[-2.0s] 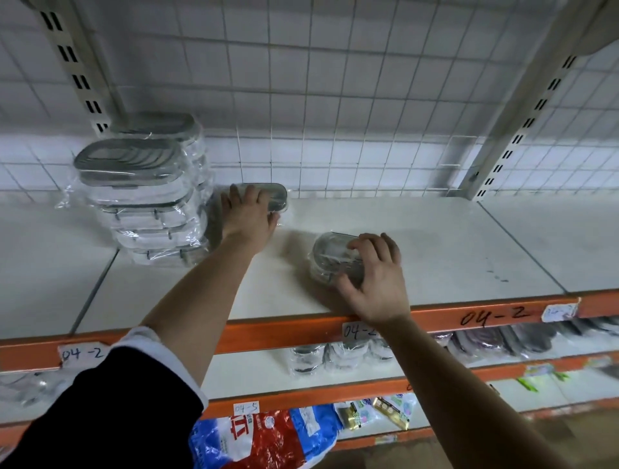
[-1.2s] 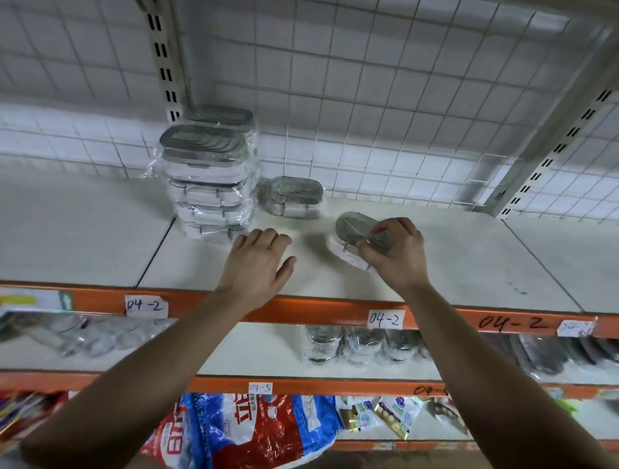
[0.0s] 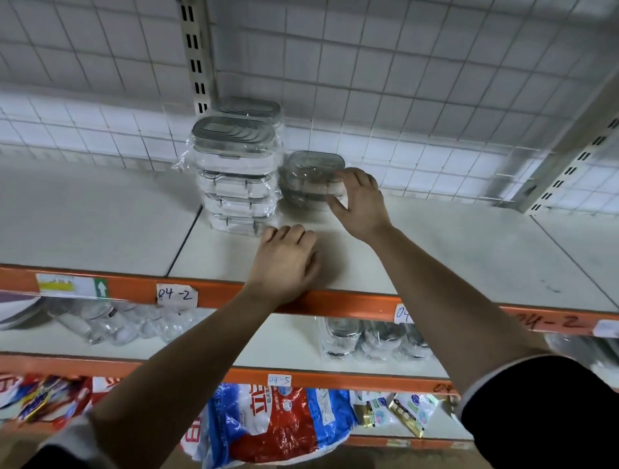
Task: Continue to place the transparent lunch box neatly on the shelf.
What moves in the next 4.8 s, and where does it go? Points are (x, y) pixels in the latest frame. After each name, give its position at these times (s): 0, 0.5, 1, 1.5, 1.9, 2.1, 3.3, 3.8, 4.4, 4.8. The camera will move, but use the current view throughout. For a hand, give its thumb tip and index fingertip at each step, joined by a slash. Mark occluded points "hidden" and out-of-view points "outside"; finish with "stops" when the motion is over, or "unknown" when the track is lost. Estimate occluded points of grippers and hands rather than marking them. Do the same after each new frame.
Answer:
small gray-lidded clear lunch box: (341, 329) (341, 329) (341, 329) (344, 316) (343, 322) (345, 333) (343, 295) (328, 251) (313, 215) (316, 214)
small gray-lidded clear lunch box: (383, 334) (383, 334) (383, 334) (384, 321) (384, 322) (390, 330) (472, 314) (417, 260) (404, 249) (392, 250)
left hand: (314, 253)/(303, 252) (356, 299)/(342, 298) (379, 365)/(364, 365) (362, 336)/(348, 313) (356, 339)/(345, 325) (358, 354)/(346, 339) (362, 321)/(343, 289) (327, 272)/(327, 244) (325, 227)/(318, 207) (329, 222)/(320, 206)
right hand: (330, 196)/(338, 174) (437, 295)/(436, 294) (420, 362)/(419, 353) (384, 342)/(391, 324) (378, 335)/(389, 329) (384, 347)/(395, 341) (483, 342)/(476, 312) (439, 270)/(425, 265) (406, 254)/(411, 238) (399, 260)/(400, 239)

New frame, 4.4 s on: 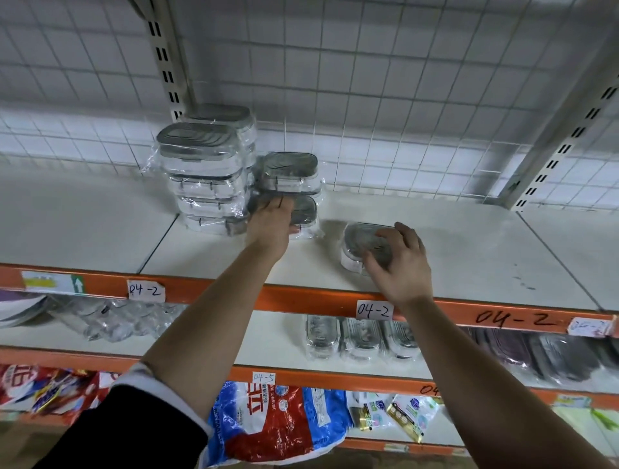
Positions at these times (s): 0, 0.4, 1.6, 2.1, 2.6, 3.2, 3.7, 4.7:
small gray-lidded clear lunch box: (287, 215) (288, 214) (284, 227) stops
small gray-lidded clear lunch box: (368, 247) (358, 248) (277, 196) (286, 199) stops
small gray-lidded clear lunch box: (322, 332) (322, 332) (322, 332) (322, 332) (322, 332) (322, 332) (326, 325) (341, 376)
small gray-lidded clear lunch box: (361, 336) (361, 336) (361, 336) (361, 336) (361, 336) (361, 336) (362, 330) (405, 388)
left hand: (296, 226)/(289, 207) (297, 221)/(290, 206) (262, 250)/(254, 259) (269, 253)/(257, 259) (331, 328)/(322, 331) (338, 384)/(329, 357) (343, 342)/(328, 333) (351, 410)/(334, 397)
right hand: (366, 251)/(378, 236) (360, 257)/(368, 237) (280, 203)/(289, 191) (368, 243)/(370, 233) (433, 333)/(429, 327) (380, 391)/(380, 375) (354, 349)/(363, 327) (396, 414)/(412, 393)

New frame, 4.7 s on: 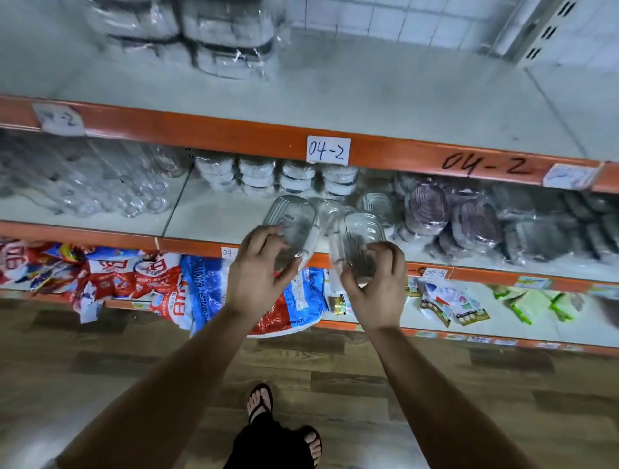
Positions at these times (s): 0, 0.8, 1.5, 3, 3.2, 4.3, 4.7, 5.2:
small gray-lidded clear lunch box: (291, 227) (256, 97) (234, 26) outside outside outside stops
small gray-lidded clear lunch box: (359, 243) (394, 119) (345, 77) (319, 76) (320, 76) (337, 37) outside outside
left hand: (298, 257)/(284, 249) (257, 124)/(242, 104) (240, 66)/(209, 20) outside outside (209, 77)/(210, 86) (207, 77)/(203, 89) (210, 79)/(205, 88)
right hand: (346, 265)/(367, 250) (388, 149)/(408, 116) (345, 88)/(351, 88) (314, 91)/(328, 69) (316, 90)/(328, 70) (323, 42)/(352, 32) outside outside

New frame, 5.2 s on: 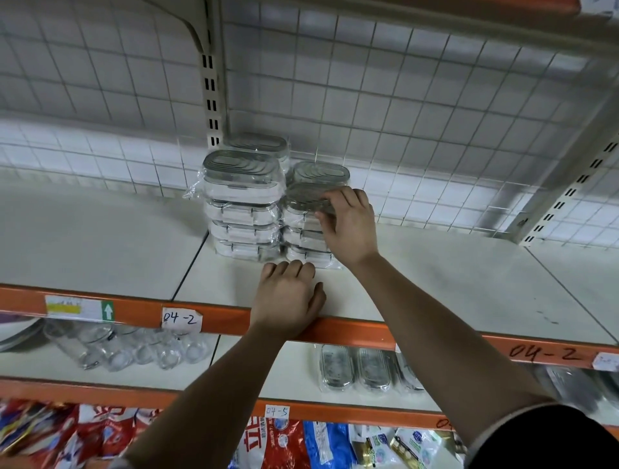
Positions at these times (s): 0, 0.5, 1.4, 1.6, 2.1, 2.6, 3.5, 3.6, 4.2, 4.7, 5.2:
small gray-lidded clear lunch box: (337, 366) (337, 366) (337, 366) (337, 366) (329, 370) (336, 375) (391, 423) (388, 399) (346, 310) (367, 203) (330, 159)
small gray-lidded clear lunch box: (374, 369) (374, 369) (374, 369) (374, 369) (375, 367) (381, 375) (493, 436) (493, 415) (420, 299) (391, 272) (386, 270)
left hand: (316, 285)/(303, 283) (319, 289)/(303, 287) (371, 415)/(357, 412) (364, 403)/(354, 386) (347, 395)/(333, 380) (346, 397)/(333, 391) outside/(388, 424) (397, 453)/(385, 402) (364, 343)/(335, 302) (383, 231)/(362, 182) (340, 171)/(340, 145)
right hand: (321, 214)/(323, 199) (366, 236)/(368, 216) (418, 412)/(416, 397) (396, 405)/(395, 388) (361, 388)/(372, 365) (371, 390)/(382, 377) outside/(493, 438) (501, 455)/(494, 416) (442, 314)/(432, 297) (388, 282)/(409, 267) (387, 282)/(399, 264)

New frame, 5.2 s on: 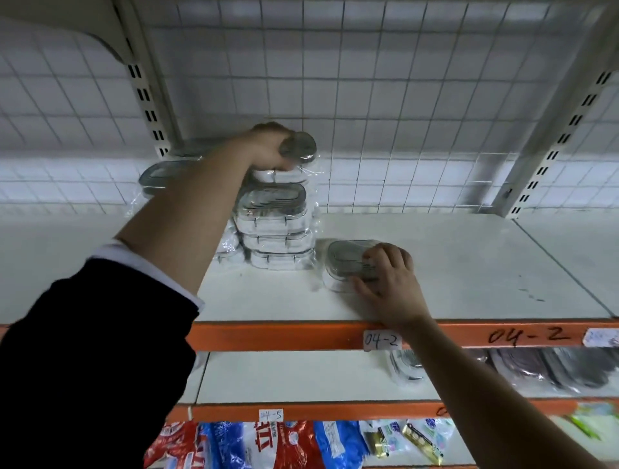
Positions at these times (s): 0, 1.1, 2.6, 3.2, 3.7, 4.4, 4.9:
small gray-lidded clear lunch box: (353, 265) (357, 267) (272, 187) stops
gray-lidded clear lunch box: (407, 363) (407, 363) (407, 363) (407, 363) (407, 363) (410, 355) (451, 413)
left hand: (294, 167)/(293, 139) (278, 279)/(275, 285) (275, 285)/(270, 282) (399, 408)/(390, 394) (379, 430)/(372, 422) (369, 414)/(364, 410) (404, 388)/(407, 372)
right hand: (353, 278)/(366, 257) (357, 283)/(368, 269) (322, 222)/(328, 199) (489, 360)/(488, 347) (444, 412)/(444, 393) (404, 370)/(414, 360) (451, 435)/(460, 421)

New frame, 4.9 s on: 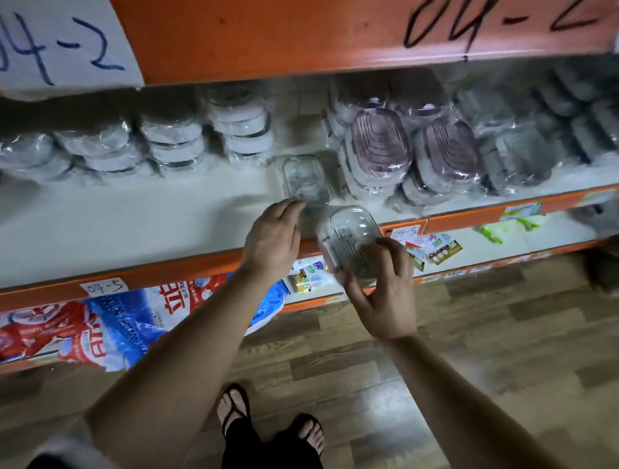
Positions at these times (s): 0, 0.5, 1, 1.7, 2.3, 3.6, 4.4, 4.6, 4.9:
gray-lidded clear lunch box: (351, 243) (384, 273) (386, 268) (548, 247) hidden outside hidden hidden hidden
gray-lidded clear lunch box: (306, 181) (293, 194) (291, 208) (147, 302) hidden hidden hidden hidden hidden
left hand: (292, 223)/(300, 202) (314, 222)/(294, 210) (298, 245)/(285, 199) (133, 414)/(78, 245) unknown
right hand: (348, 269)/(363, 250) (381, 300)/(393, 280) (388, 298)/(398, 272) (574, 375)/(581, 264) unknown

